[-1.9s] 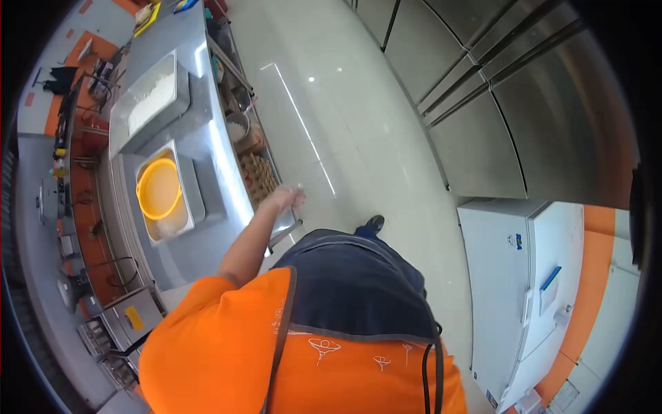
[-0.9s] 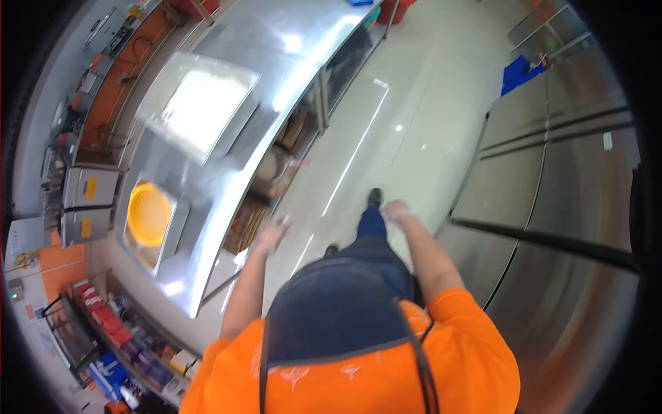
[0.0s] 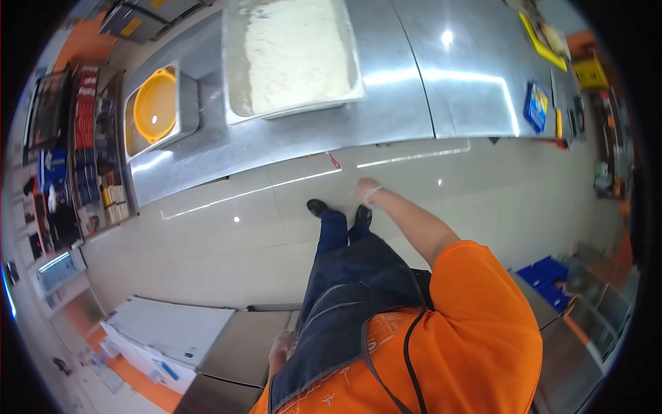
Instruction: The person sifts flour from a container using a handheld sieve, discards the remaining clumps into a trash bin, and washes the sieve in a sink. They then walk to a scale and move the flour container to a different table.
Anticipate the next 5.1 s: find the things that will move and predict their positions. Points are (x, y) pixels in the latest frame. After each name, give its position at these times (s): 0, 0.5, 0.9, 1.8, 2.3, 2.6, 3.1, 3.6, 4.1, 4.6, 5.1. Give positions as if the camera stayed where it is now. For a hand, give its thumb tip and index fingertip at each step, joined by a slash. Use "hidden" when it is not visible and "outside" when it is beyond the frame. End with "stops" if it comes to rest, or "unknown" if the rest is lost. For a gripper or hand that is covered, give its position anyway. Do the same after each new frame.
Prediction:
round metal mesh sieve with red handle: (309, 132) (309, 132) (309, 132) (309, 132) (309, 132) (309, 132) (309, 132) (311, 131) (261, 230) (138, 200) (253, 58)
left hand: (290, 331)/(294, 330) (273, 292)/(278, 290) (225, 204)/(228, 203) (228, 126)/(232, 127) (267, 233)/(273, 232) (300, 230)/(301, 231) (315, 171)/(317, 169) (321, 154)/(326, 154) (275, 265)/(280, 270) (155, 248)/(172, 256) (221, 94)/(225, 109)
right hand: (355, 195)/(359, 192) (298, 78)/(307, 79) (283, 3)/(292, 2) (253, 69)/(257, 58) (289, 8)/(292, 4) (322, 41)/(327, 34) (315, 47)/(317, 38) (309, 56)/(308, 47) (288, 73)/(308, 73) (283, 86)/(293, 86) (268, 95)/(277, 99)

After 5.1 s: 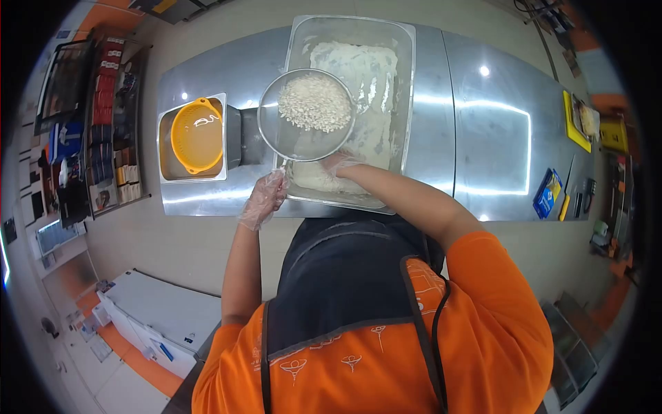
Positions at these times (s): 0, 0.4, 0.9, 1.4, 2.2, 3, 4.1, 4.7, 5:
round metal mesh sieve with red handle: (306, 115) (314, 125) (321, 110) (318, 114) (313, 124) (314, 131) (314, 127) (308, 128) (313, 128)
left hand: (280, 173)/(283, 188) (282, 172)/(282, 188) (297, 153)/(295, 168) (289, 166)/(291, 174) (282, 171)/(283, 179) (283, 171)/(279, 182) (280, 175)/(283, 187) stops
right hand: (317, 159)/(323, 159) (302, 156)/(305, 161) (357, 125)/(345, 136) (360, 148)/(370, 155) (309, 159)/(305, 166) (349, 123)/(354, 127) (298, 163)/(302, 153) (326, 160)/(327, 168) (363, 155)/(357, 165)

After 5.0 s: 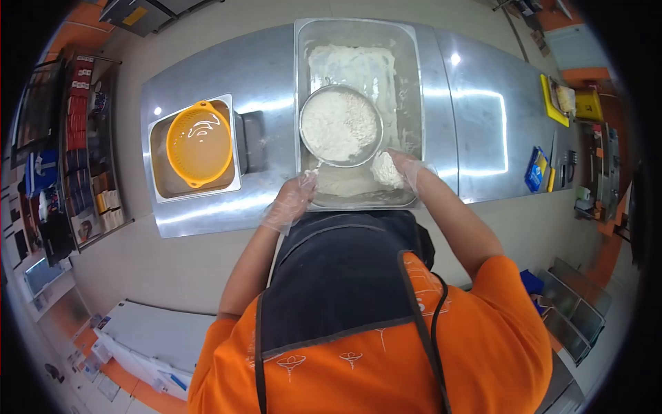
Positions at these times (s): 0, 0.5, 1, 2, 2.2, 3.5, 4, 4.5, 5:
round metal mesh sieve with red handle: (341, 126) (340, 127) (340, 126) (340, 132) (341, 127) (340, 126) (340, 129) (339, 130) (352, 118)
left hand: (316, 177)/(314, 191) (317, 178)/(314, 192) (315, 179)/(316, 191) (317, 180)/(315, 193) (313, 178)/(315, 191) (314, 176)/(316, 187) (319, 179)/(318, 190) (317, 179)/(317, 192) (345, 173)/(347, 179)
right hand: (383, 150)/(376, 161) (366, 145)/(368, 144) (314, 171)/(315, 166) (374, 114)/(379, 115) (387, 157)/(389, 156) (324, 180)/(320, 170) (314, 180)/(313, 177) (375, 148)/(371, 157) (365, 145)/(356, 157)

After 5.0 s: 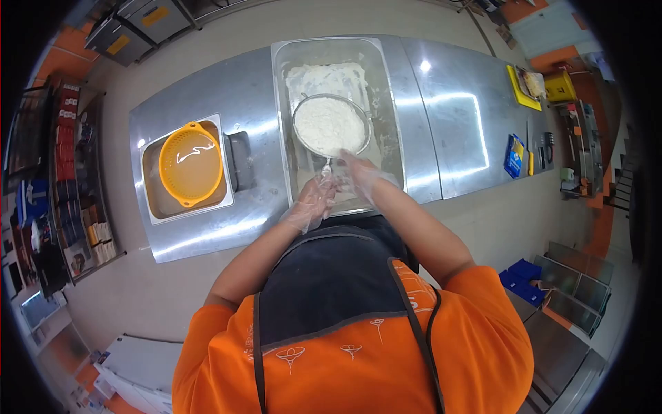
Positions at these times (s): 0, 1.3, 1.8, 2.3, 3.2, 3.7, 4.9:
round metal mesh sieve with red handle: (331, 126) (347, 119) (345, 115) (348, 123) stops
left hand: (330, 177)/(332, 183) (337, 168)/(332, 147) (337, 173)/(338, 149) (336, 174)/(338, 150) (338, 174)/(339, 152) (338, 176)/(340, 152) (342, 153)/(342, 131)
right hand: (345, 151)/(339, 164) (371, 130)/(379, 129) (376, 121)/(380, 120) (380, 122)/(384, 121) (380, 123)/(384, 121) (377, 128)/(382, 126) (378, 130)/(383, 130)

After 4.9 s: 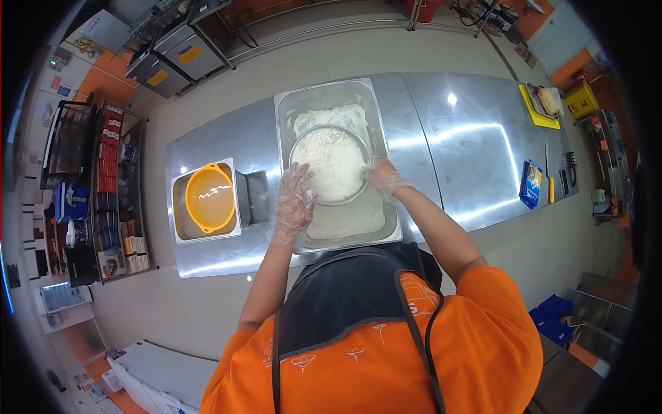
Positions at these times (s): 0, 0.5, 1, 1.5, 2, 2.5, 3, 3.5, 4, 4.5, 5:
round metal mesh sieve with red handle: (330, 165) (334, 165) (336, 165) (333, 165) (336, 169) (337, 169) (340, 164) (337, 165) (337, 171) stops
left hand: (315, 194)/(313, 174) (315, 197)/(312, 177) (320, 202)/(318, 182) (320, 204)/(320, 189) (326, 206)/(325, 191) (331, 207)/(331, 193) (334, 211)/(332, 195) (336, 213)/(334, 198) (339, 218)/(336, 203) (340, 218)/(338, 202) (345, 217)/(345, 203)
right hand: (365, 170)/(372, 170) (365, 170)/(372, 169) (368, 176)/(375, 176) (367, 175)/(374, 174) (371, 172)/(377, 171) (371, 174)/(379, 168) (374, 173)/(380, 169) (373, 177)/(379, 172) stops

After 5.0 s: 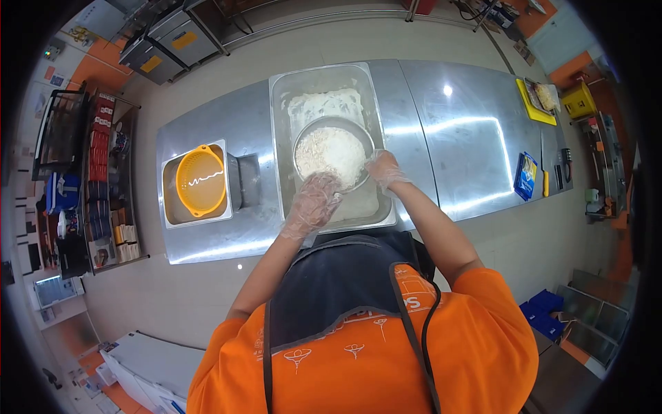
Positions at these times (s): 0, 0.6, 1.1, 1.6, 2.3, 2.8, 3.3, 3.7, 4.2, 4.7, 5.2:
round metal mesh sieve with red handle: (334, 155) (330, 153) (329, 156) (328, 156) (331, 155) (315, 164) (327, 157) (325, 157) (330, 158) (329, 157) (324, 165)
left hand: (338, 198)/(339, 184) (345, 193)/(343, 177) (354, 189)/(344, 173) (357, 191)/(346, 174) (347, 192)/(337, 176) (338, 163)/(310, 148) (334, 177)/(316, 162) (339, 194)/(330, 181) (347, 185)/(334, 176) (349, 189)/(338, 176) (353, 186)/(344, 176)
right hand: (366, 164)/(372, 163) (361, 167)/(368, 167) (360, 172)/(367, 171) (362, 167)/(368, 166) (363, 164)/(369, 163) (346, 175)/(356, 174) (359, 167)/(366, 168) (358, 170)/(365, 170) (361, 174)/(368, 173) (363, 165)/(370, 164) (361, 167)/(367, 166)

